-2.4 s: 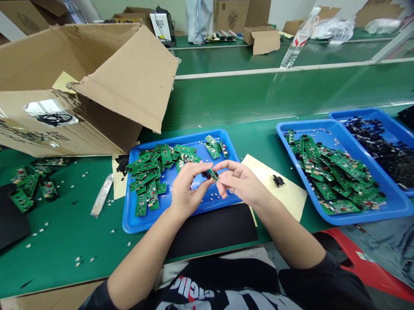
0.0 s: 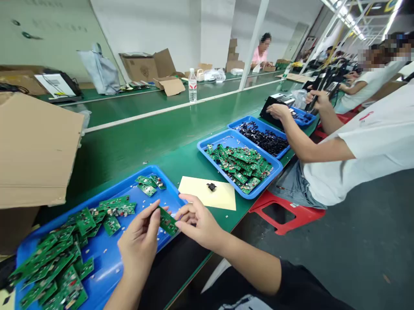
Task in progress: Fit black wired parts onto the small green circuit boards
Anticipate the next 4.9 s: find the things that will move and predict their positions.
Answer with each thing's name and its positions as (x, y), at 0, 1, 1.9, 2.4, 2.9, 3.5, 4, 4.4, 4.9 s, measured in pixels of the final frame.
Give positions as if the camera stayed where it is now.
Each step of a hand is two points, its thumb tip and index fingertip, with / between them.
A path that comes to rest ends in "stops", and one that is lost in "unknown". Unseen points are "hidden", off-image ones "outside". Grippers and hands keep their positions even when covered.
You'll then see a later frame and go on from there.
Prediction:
small green circuit board: (168, 221) (197, 199) hidden hidden hidden hidden hidden hidden hidden
left hand: (159, 212)/(158, 202) (204, 201)/(205, 194) (215, 186)/(212, 190) (214, 182)/(210, 181) (209, 183)/(210, 186) (215, 179)/(214, 174) (237, 157)/(235, 159) (237, 158)/(234, 160) (204, 206)/(203, 205)
right hand: (173, 230)/(176, 200) (217, 193)/(210, 188) (220, 197)/(214, 188) (220, 197)/(215, 196) (215, 186)/(208, 178) (214, 188)/(208, 182) unknown

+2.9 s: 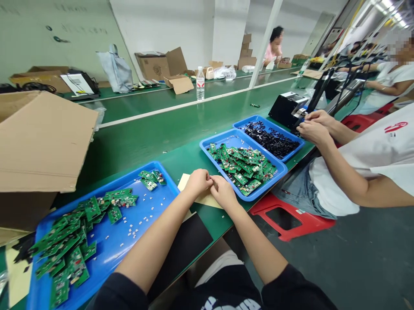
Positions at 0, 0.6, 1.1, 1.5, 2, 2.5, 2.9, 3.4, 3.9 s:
black adhesive foam sheet: (186, 245) (186, 245) (186, 245) (186, 245) (186, 245) (186, 245) (203, 248) (201, 261) (198, 266)
left hand: (208, 181)/(209, 184) (213, 178)/(213, 172) (238, 157)/(236, 159) (238, 158)/(235, 160) (199, 204)/(199, 203) (116, 309)/(107, 301) (136, 303)/(133, 289) (131, 309)/(135, 290) (130, 306)/(136, 297)

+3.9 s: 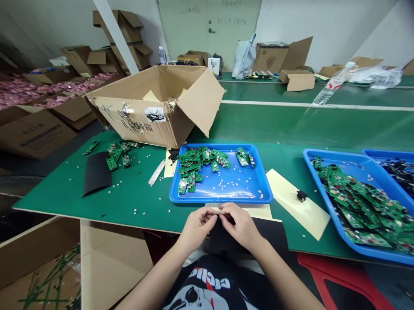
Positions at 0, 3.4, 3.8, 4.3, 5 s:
black adhesive foam sheet: (249, 239) (234, 219) stops
left hand: (218, 217)/(218, 216) (232, 175)/(232, 172) (236, 172)/(238, 169) (237, 174)/(241, 170) (237, 173)/(241, 172)

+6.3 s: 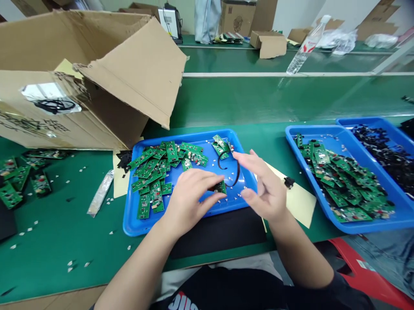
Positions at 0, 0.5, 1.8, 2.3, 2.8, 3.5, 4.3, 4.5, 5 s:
thin black strip: (237, 170) hidden (227, 191) (253, 194) (246, 168) (240, 177) (238, 177) (238, 189) (239, 202)
left hand: (225, 196)/(224, 182) (223, 191)/(217, 178) (219, 194)/(224, 184) (224, 199)/(230, 183) (217, 182)/(229, 178) (226, 196)/(232, 187) (211, 187)/(224, 186) (213, 191)/(227, 190) (217, 189)/(222, 184)
right hand: (241, 189)/(238, 165) (230, 185)/(222, 189) (231, 198)/(226, 190) (233, 188)/(229, 192) (236, 184)/(231, 191) (239, 193)/(230, 197) (320, 173)/(299, 163) (230, 192)/(220, 184) (228, 192)/(225, 188)

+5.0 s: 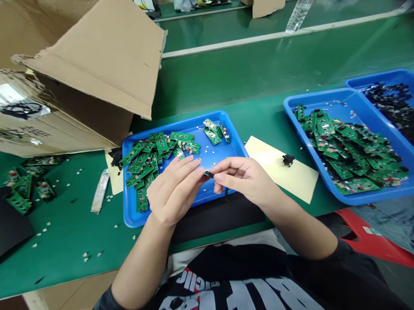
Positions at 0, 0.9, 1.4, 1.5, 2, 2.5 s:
small green circuit board: (207, 174) (213, 170) (215, 181) (214, 182) (216, 172) hidden
thin black strip: (226, 189) (228, 187) (212, 168) (211, 169) hidden hidden
left hand: (205, 178)/(205, 173) (211, 177)/(218, 155) (211, 176)/(214, 160) (211, 176)/(214, 162) (217, 168)/(213, 158) (388, 131)/(385, 127)
right hand: (213, 180)/(211, 175) (214, 171)/(216, 173) (219, 170)/(216, 176) (217, 172)/(215, 180) (286, 136)/(281, 139) (379, 201)/(370, 201)

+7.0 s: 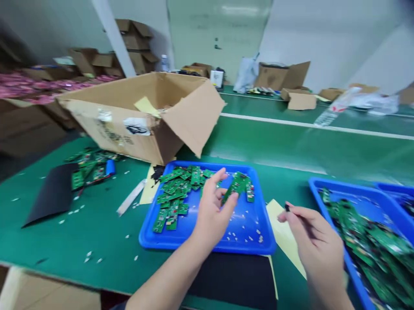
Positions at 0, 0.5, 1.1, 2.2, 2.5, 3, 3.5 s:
small green circuit board: (235, 188) (241, 212) (242, 214) (242, 214) (246, 218) (245, 212) (256, 210)
thin black strip: (301, 221) (267, 210) (262, 212) (268, 213) (253, 209) (286, 205) (263, 214)
left hand: (237, 196)/(227, 173) (251, 206)/(244, 198) (247, 206)/(250, 201) (250, 200)/(248, 210) (255, 209)/(251, 221) (249, 213)/(256, 210) (247, 216)/(263, 205)
right hand: (287, 218)/(285, 218) (259, 208)/(257, 211) (255, 209)/(253, 214) (259, 208)/(257, 213) (258, 209)/(253, 213) (293, 209)/(313, 184) (269, 209)/(262, 201)

